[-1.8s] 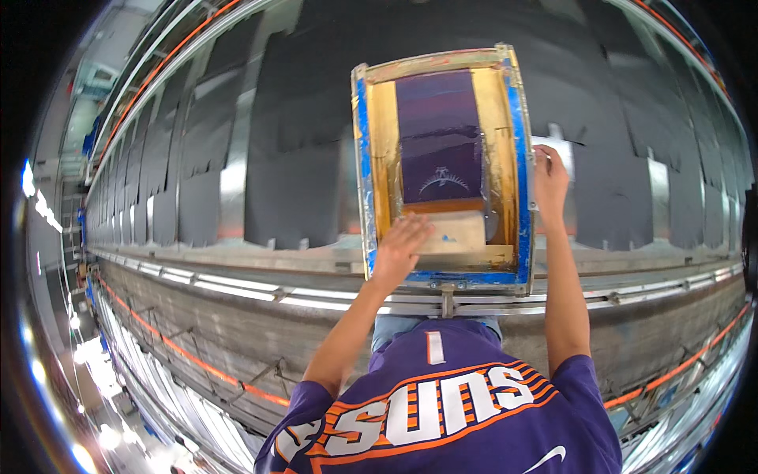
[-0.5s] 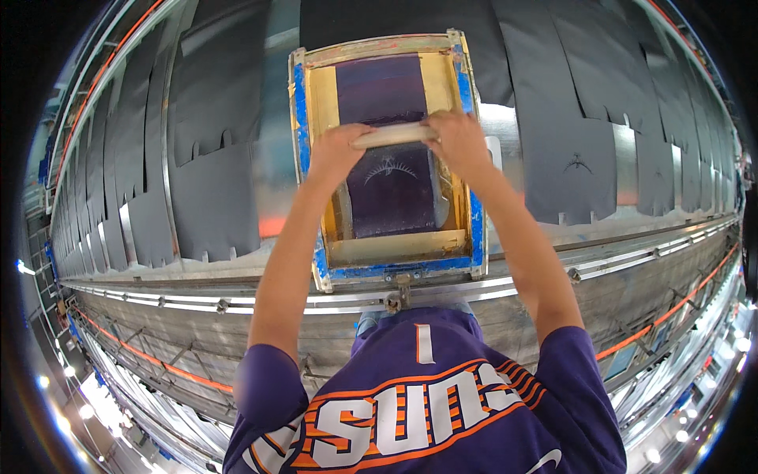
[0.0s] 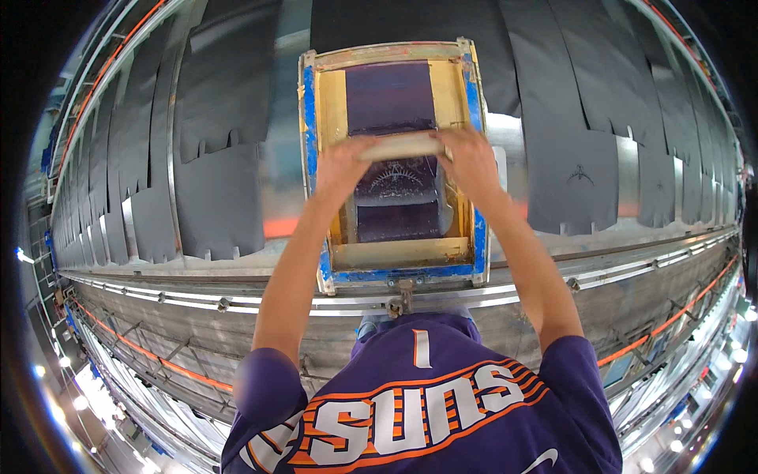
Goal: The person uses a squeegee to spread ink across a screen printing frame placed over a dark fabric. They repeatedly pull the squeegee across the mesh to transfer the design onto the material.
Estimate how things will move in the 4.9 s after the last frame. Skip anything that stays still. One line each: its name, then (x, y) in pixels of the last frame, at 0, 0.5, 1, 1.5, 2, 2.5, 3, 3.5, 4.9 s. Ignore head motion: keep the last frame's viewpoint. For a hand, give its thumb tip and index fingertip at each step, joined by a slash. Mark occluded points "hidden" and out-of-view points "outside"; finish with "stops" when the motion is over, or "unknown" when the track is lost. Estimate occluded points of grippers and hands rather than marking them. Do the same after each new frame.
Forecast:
wooden screen printing frame with blue tape: (394, 166) (394, 166) (348, 182) (221, 204) (243, 204) (234, 203) (234, 203) (234, 203) (177, 220)
wooden squeegee: (399, 147) (398, 221) (376, 250) (245, 262) (251, 270) (239, 214) (233, 190) (234, 197) (171, 270)
left hand: (364, 157)/(376, 142) (366, 235)/(380, 215) (351, 269)/(352, 244) (228, 275)/(229, 257) (233, 280)/(238, 264) (222, 223)/(226, 211) (216, 198)/(220, 187) (221, 211)/(221, 199) (164, 275)/(165, 264)
right hand: (440, 153)/(434, 134) (468, 193)/(477, 171) (478, 139)/(477, 134) (306, 178)/(309, 174) (314, 187)/(322, 179) (264, 223)/(258, 206) (255, 198)/(247, 182) (298, 196)/(310, 178) (201, 205)/(206, 198)

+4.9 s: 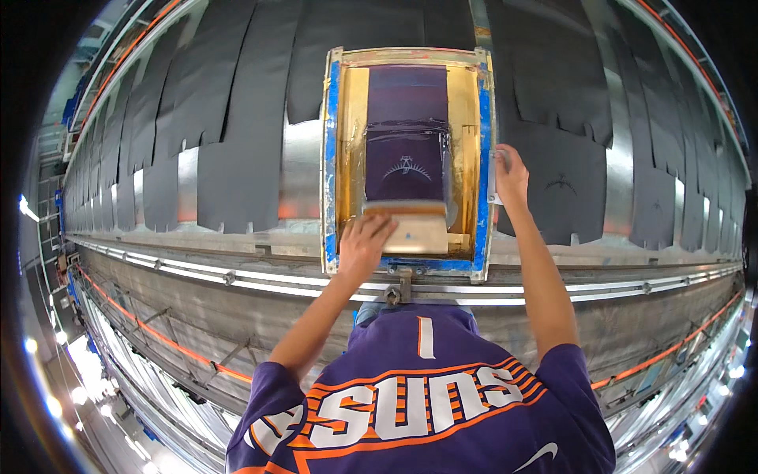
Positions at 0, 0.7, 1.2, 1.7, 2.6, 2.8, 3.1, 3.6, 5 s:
wooden screen printing frame with blue tape: (407, 160) (405, 157) (405, 157) (408, 156) (263, 165) (270, 170) (248, 174) (248, 174) (220, 170)
wooden squeegee: (405, 230) (408, 185) (407, 218) (406, 166) (244, 241) (253, 247) (241, 163) (252, 197) (218, 232)
left hand: (378, 237)/(394, 219) (373, 187)/(388, 173) (379, 216)/(391, 204) (380, 183)/(391, 162) (229, 252)/(233, 233) (237, 254)/(244, 235) (232, 175)/(237, 163) (235, 202)/(240, 189) (209, 245)/(208, 227)
right hand: (497, 152)/(499, 146) (445, 199)/(441, 177) (440, 232)/(440, 211) (495, 140)/(499, 137) (321, 152)/(324, 148) (326, 155)/(331, 148) (257, 168)/(257, 143) (272, 202)/(264, 186) (255, 154)/(258, 146)

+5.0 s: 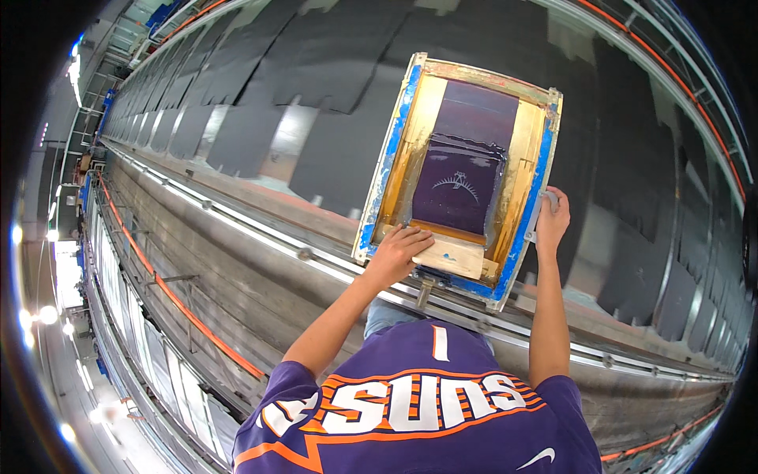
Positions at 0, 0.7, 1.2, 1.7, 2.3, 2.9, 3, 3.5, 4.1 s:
wooden screen printing frame with blue tape: (461, 177) (370, 164) (363, 160) (363, 160) (363, 160) (346, 153) (320, 143) (253, 138) (238, 134)
wooden squeegee: (445, 252) (336, 235) (366, 137) (361, 154) (358, 160) (323, 215) (296, 202) (229, 188) (248, 121)
left hand: (411, 261)/(431, 240) (310, 239)/(326, 223) (342, 147)/(353, 136) (338, 158)/(348, 147) (337, 164)/(346, 154) (298, 220)/(312, 200) (274, 213)/(286, 193) (215, 194)/(223, 180) (237, 129)/(244, 121)
right hand: (546, 195)/(547, 188) (442, 172)/(447, 165) (389, 153)/(391, 138) (386, 171)/(384, 151) (423, 185)/(438, 176) (424, 146)/(427, 145) (389, 138)/(392, 137) (297, 134)/(302, 133) (257, 129)/(263, 115)

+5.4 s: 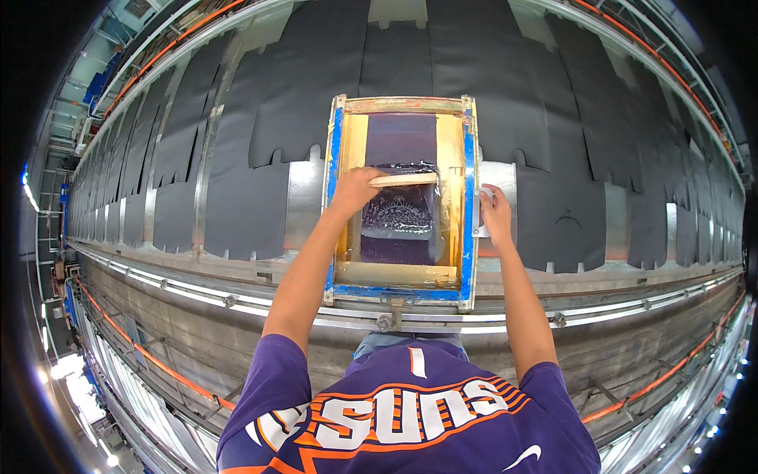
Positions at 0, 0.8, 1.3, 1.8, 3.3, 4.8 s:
wooden screen printing frame with blue tape: (400, 199) (272, 197) (278, 200) (269, 199) (244, 198) (191, 206)
wooden squeegee: (399, 180) (264, 261) (268, 257) (272, 207) (241, 256) (187, 232)
left hand: (378, 191)/(388, 176) (248, 275)/(251, 253) (252, 263)/(257, 248) (252, 213)/(260, 203) (229, 266)/(233, 249) (180, 232)/(184, 224)
right hand: (483, 194)/(486, 187) (342, 183)/(343, 180) (337, 189)/(342, 181) (290, 216)/(289, 205) (295, 172)/(301, 171) (198, 238)/(194, 225)

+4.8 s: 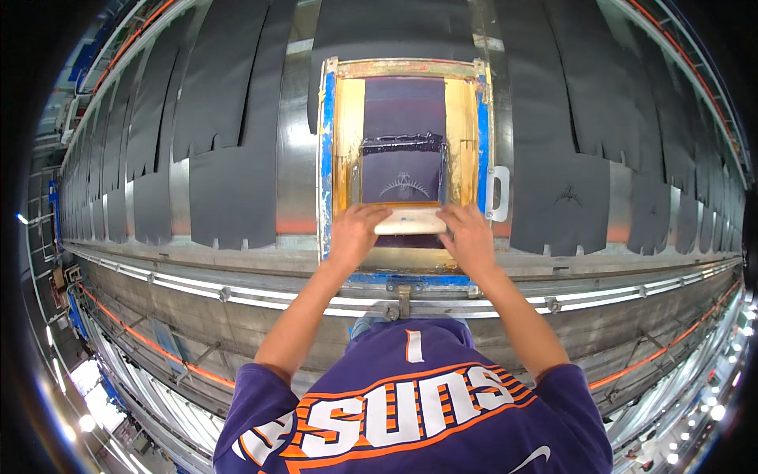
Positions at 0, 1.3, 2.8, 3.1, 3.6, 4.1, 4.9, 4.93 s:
wooden screen printing frame with blue tape: (405, 173) (410, 164) (377, 165) (377, 165) (377, 165) (375, 165) (250, 183) (251, 184)
wooden squeegee: (407, 219) (401, 238) (384, 200) (376, 155) (385, 204) (373, 198) (245, 254) (246, 257)
left hand: (371, 218)/(390, 205) (374, 254)/(389, 235) (354, 209)/(366, 193) (348, 173)/(356, 155) (354, 213)/(363, 195) (347, 220)/(356, 196) (232, 265)/(234, 249) (233, 267)/(235, 252)
right hand: (445, 230)/(441, 209) (490, 157)/(489, 149) (420, 210)/(410, 190) (415, 167)/(406, 148) (427, 210)/(432, 189) (463, 139)/(467, 133) (296, 164)/(299, 159) (297, 164)/(299, 159)

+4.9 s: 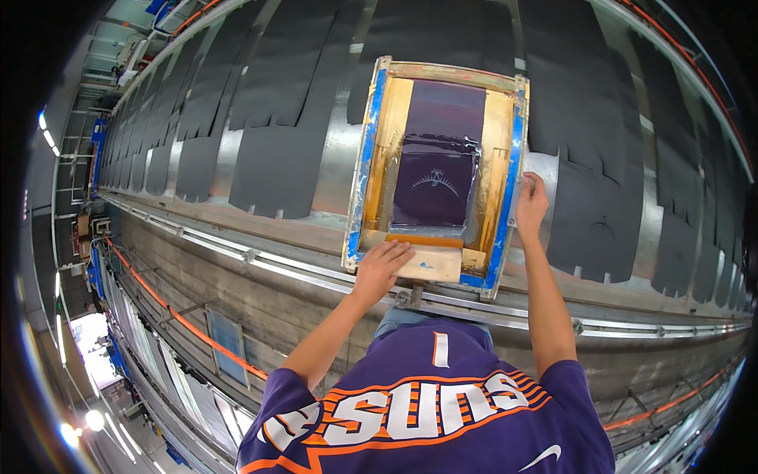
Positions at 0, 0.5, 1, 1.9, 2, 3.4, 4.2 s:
wooden screen printing frame with blue tape: (438, 175) (440, 177) (440, 177) (435, 178) (434, 177) (290, 161) (290, 161)
wooden squeegee: (424, 261) (446, 152) (442, 184) (429, 199) (426, 210) (300, 142) (298, 196)
left hand: (393, 268)/(412, 250) (413, 156)/(428, 145) (404, 185)/(421, 172) (399, 214)/(416, 191) (396, 224)/(413, 201) (281, 152)/(290, 143) (280, 199)/(289, 189)
right hand: (526, 179)/(525, 175) (478, 167)/(479, 144) (475, 199)/(470, 179) (524, 173)/(525, 170) (525, 171)/(525, 168) (316, 154)/(319, 138) (318, 208)/(312, 190)

